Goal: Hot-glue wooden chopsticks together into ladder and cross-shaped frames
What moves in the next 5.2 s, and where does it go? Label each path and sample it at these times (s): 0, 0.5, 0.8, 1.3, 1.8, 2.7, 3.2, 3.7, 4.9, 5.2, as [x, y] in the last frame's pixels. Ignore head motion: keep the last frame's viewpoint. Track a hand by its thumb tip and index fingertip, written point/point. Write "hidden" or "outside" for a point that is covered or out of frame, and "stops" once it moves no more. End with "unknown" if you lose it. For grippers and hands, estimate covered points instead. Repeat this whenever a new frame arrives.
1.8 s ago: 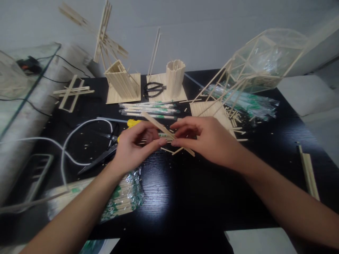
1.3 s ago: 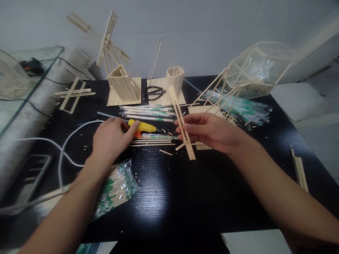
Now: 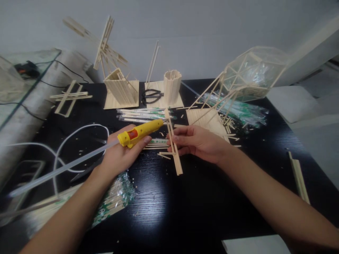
slotted chopstick frame with peg: [174, 142] [174, 142] [173, 142] [174, 141] [188, 126] [186, 135] [164, 149] [161, 149] stops
yellow hot glue gun: [139, 133] [139, 133] [139, 133] [133, 125] [138, 129] stops
short wooden peg: [164, 157] [164, 157] [164, 157] [164, 157] [164, 157] [157, 143] [153, 134] [153, 136] hidden hidden
left hand: [149, 137]/[145, 137] [148, 137]/[145, 138] [149, 137]/[145, 138] [145, 130]/[138, 130] [142, 129]/[130, 143] [166, 154]/[164, 156] [150, 135]/[152, 134] [147, 137]/[148, 137] [146, 136]/[148, 134] [145, 135]/[149, 135]
right hand: [168, 140]/[169, 139] [169, 141]/[169, 140] [169, 141]/[169, 140] [169, 140]/[170, 138] [184, 121]/[187, 111] [179, 125]/[177, 122] [158, 158]/[166, 138] [154, 162]/[163, 149] [155, 163]/[158, 150] [155, 162]/[159, 150]

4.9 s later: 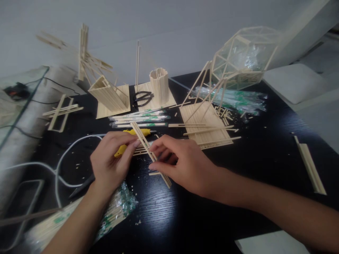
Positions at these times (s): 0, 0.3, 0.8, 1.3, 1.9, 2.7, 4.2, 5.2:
slotted chopstick frame with peg: [151, 154] [151, 154] [151, 154] [149, 152] [145, 149] [146, 152] [147, 153] [148, 154]
right hand: [147, 169]/[150, 155] [148, 169]/[150, 156] [149, 168]/[150, 155] [152, 165]/[143, 148] [156, 162]/[138, 144] stops

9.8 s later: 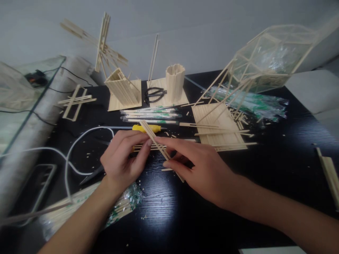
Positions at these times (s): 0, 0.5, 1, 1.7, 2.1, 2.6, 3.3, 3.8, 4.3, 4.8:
right hand: [167, 161]/[152, 138] [168, 161]/[152, 138] [168, 161]/[152, 137] [168, 161]/[152, 138] [166, 162]/[150, 135] [167, 161]/[149, 139] [166, 163]/[150, 141] [165, 163]/[152, 143] [164, 166]/[162, 152] [164, 167]/[168, 149]

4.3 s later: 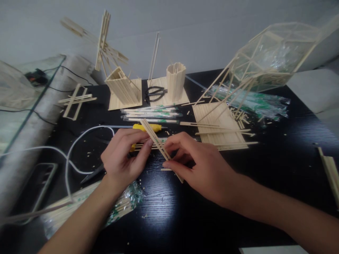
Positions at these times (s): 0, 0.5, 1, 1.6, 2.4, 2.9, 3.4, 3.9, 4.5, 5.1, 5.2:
slotted chopstick frame with peg: [162, 150] [162, 151] [162, 154] [161, 157] [162, 159] [163, 160] [170, 164] [179, 157] [177, 157] [168, 168] [167, 169]
left hand: [152, 141]/[153, 137] [152, 142]/[153, 137] [141, 132]/[148, 130] [143, 131]/[146, 132] [145, 133]/[149, 132] [146, 136]/[150, 134] [151, 143]/[155, 137] [163, 147]/[163, 142] [161, 148]/[166, 147] [159, 146]/[165, 144] [159, 147]/[165, 144]
right hand: [165, 165]/[163, 151] [165, 166]/[169, 148] [165, 168]/[173, 151] [160, 166]/[175, 157] [175, 142]/[184, 146] [179, 131]/[188, 149] [159, 151]/[166, 161] [163, 143]/[169, 159] [162, 144]/[168, 158] [158, 160]/[159, 166] [158, 161]/[160, 167]

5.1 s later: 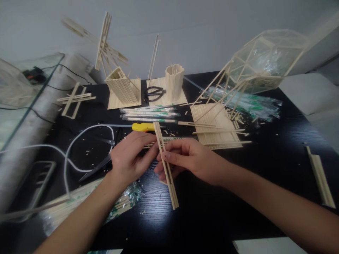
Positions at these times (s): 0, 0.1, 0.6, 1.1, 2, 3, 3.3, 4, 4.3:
slotted chopstick frame with peg: [166, 164] [165, 165] [165, 165] [164, 165] [168, 159] [169, 150] [165, 150] [157, 149] [158, 153]
short wooden peg: hidden hidden hidden hidden hidden hidden [165, 134] [158, 132] [161, 135]
left hand: [158, 144]/[163, 142] [158, 145]/[164, 142] [158, 145]/[165, 143] [157, 145]/[164, 141] [157, 142]/[160, 137] [165, 147]/[164, 148] [168, 148]/[163, 153] [157, 139]/[158, 150] [158, 141]/[160, 155]
right hand: [157, 156]/[158, 163] [157, 157]/[158, 163] [156, 158]/[158, 165] [156, 157]/[157, 163] [158, 155]/[159, 155] [159, 151]/[169, 148] [163, 154]/[165, 154] [194, 127]/[187, 127] [190, 121]/[183, 120]

